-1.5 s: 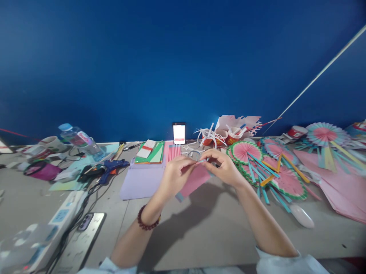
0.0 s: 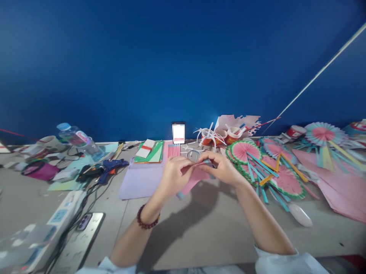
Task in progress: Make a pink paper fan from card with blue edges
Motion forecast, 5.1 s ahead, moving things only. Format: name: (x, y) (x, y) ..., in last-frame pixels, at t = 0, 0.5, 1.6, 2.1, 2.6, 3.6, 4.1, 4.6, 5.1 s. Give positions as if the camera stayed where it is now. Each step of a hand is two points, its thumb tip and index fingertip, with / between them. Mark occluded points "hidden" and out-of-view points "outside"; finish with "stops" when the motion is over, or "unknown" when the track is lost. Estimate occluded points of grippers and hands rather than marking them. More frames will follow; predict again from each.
pink card with blue edges: (193, 178) (195, 175) (195, 174) (197, 171) (198, 173) (200, 175) (202, 178) stops
left hand: (196, 165)/(198, 168) (192, 164)/(194, 164) (193, 166)/(193, 163) (193, 165)/(192, 167) (196, 167)/(195, 169) (192, 165)/(193, 160) (191, 166)/(191, 155) (189, 162)/(189, 155) (192, 164)/(194, 154)
right hand: (199, 166)/(197, 163) (202, 159)/(201, 161) (201, 162)/(202, 165) (201, 162)/(203, 165) (197, 166)/(195, 168) (201, 165)/(200, 167) (201, 164)/(202, 167) (202, 164)/(202, 166) (197, 165)/(195, 168)

